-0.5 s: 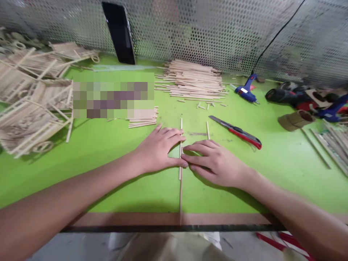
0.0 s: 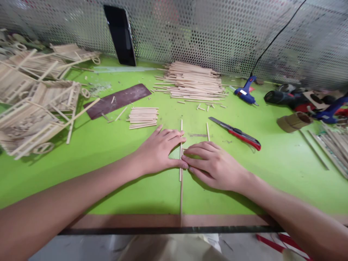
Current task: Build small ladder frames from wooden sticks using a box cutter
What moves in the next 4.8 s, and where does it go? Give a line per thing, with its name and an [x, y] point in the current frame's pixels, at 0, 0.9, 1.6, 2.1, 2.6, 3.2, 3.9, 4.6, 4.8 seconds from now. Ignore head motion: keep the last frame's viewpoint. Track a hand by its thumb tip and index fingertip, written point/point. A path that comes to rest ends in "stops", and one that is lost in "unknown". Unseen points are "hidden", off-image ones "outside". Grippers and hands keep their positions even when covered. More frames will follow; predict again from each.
red and black box cutter: [237, 133] [237, 133] [230, 129] [200, 181] [192, 184] [192, 186] [193, 186] [191, 184] [190, 183]
right hand: [189, 167]/[182, 162] [190, 170]/[179, 164] [226, 129]/[231, 132] [209, 174]/[206, 182] [202, 185]/[201, 187] [202, 187]/[202, 189] [202, 186]/[205, 190] [199, 187]/[201, 189] [199, 187]/[200, 189]

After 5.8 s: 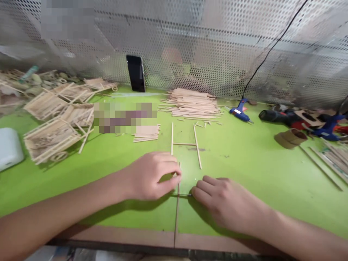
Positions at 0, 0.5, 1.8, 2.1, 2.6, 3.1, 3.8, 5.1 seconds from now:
left hand: [180, 174]/[177, 180] [182, 193]/[172, 197] [170, 193]/[161, 198] [176, 205]/[173, 187] [180, 224]/[184, 176] [177, 193]/[168, 195] [181, 210]/[181, 178] [183, 219]/[188, 170]
right hand: [203, 199]/[200, 205] [204, 195]/[204, 204] [194, 195]/[195, 202] [194, 194]/[194, 201] [194, 196]/[194, 201] [197, 195]/[197, 201] [195, 195]/[195, 200] [194, 195]/[195, 200]

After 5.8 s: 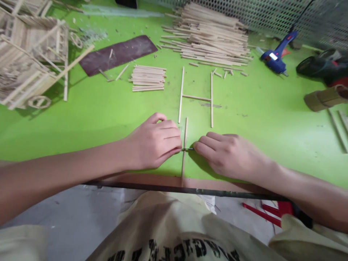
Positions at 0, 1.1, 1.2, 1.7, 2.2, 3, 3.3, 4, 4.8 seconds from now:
red and black box cutter: [191, 149] [186, 147] [193, 144] [253, 94] [265, 100] stops
thin wooden stick: [184, 151] [180, 150] [180, 147] [186, 153] [206, 127] [201, 121] [202, 120] [201, 122] [202, 131]
left hand: [184, 146]/[176, 149] [184, 166]/[190, 132] [186, 167]/[190, 132] [183, 139]/[188, 145] [196, 119]/[197, 123] [198, 123]/[192, 120] [197, 121]/[188, 122] [198, 124]/[191, 123] [201, 131]/[188, 132]
right hand: [204, 149]/[202, 155] [196, 150]/[196, 151] [206, 145]/[203, 146] [252, 95]/[248, 94] [242, 102]/[230, 106] [213, 124]/[210, 132] [212, 123]/[206, 129] [210, 123]/[208, 129] [210, 132]/[208, 137]

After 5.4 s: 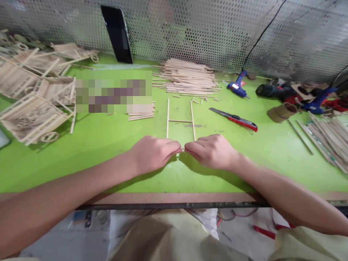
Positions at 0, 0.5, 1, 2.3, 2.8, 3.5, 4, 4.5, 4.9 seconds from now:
thin wooden stick: [183, 149] [181, 148] [180, 151] [182, 152] [180, 153] [181, 157] [184, 155] [166, 150] [167, 143]
left hand: [178, 148]/[173, 154] [178, 148]/[173, 151] [175, 152]/[172, 155] [174, 152]/[175, 154] [171, 155]/[173, 157] [175, 157]/[176, 156] [174, 154]/[180, 153] [168, 148]/[155, 153] [166, 143]/[161, 149]
right hand: [188, 148]/[191, 153] [187, 148]/[187, 151] [187, 153]/[187, 156] [188, 152]/[187, 157] [186, 155]/[187, 161] [181, 157]/[186, 168] [184, 156]/[194, 164] [199, 122]/[202, 138] [198, 124]/[197, 128]

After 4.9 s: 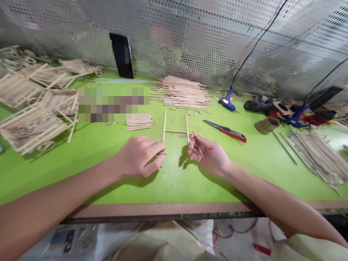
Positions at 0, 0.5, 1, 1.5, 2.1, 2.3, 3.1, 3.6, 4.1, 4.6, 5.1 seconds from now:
H-shaped wooden stick frame: [176, 132] [176, 132] [178, 135] [184, 146] stops
thin wooden stick: [164, 154] [172, 158] [176, 151] [176, 160] stops
short wooden stick piece: [193, 136] [194, 141] hidden hidden hidden [188, 151] [180, 165] [177, 162] stops
left hand: [163, 154]/[158, 159] [169, 155]/[171, 160] [166, 148]/[168, 137] [168, 156]/[175, 151] [169, 160]/[175, 154] [169, 160]/[176, 155] [170, 159]/[176, 153] [175, 173]/[175, 155] [176, 168]/[175, 156] [175, 162]/[176, 153] [175, 167]/[178, 148]
right hand: [193, 136]/[192, 140] [191, 138]/[190, 144] [185, 158]/[180, 158] [181, 159]/[175, 154] [186, 153]/[185, 155] [186, 151]/[190, 160] [181, 163]/[177, 160] [178, 159]/[182, 157] [179, 159]/[178, 156] stops

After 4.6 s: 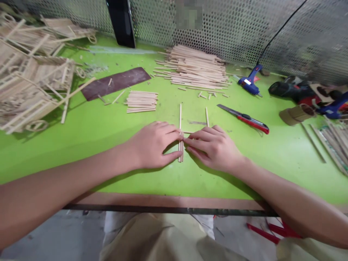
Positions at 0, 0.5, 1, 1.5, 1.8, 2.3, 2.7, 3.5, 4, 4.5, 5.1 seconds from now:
left hand: [181, 151]/[182, 141] [182, 156]/[185, 135] [179, 156]/[187, 133] [181, 158]/[186, 134] [181, 149]/[185, 134] [181, 152]/[184, 135] [177, 147]/[184, 136] [175, 145]/[180, 137] [175, 145]/[178, 140] [176, 145]/[178, 140] [181, 158]/[179, 140]

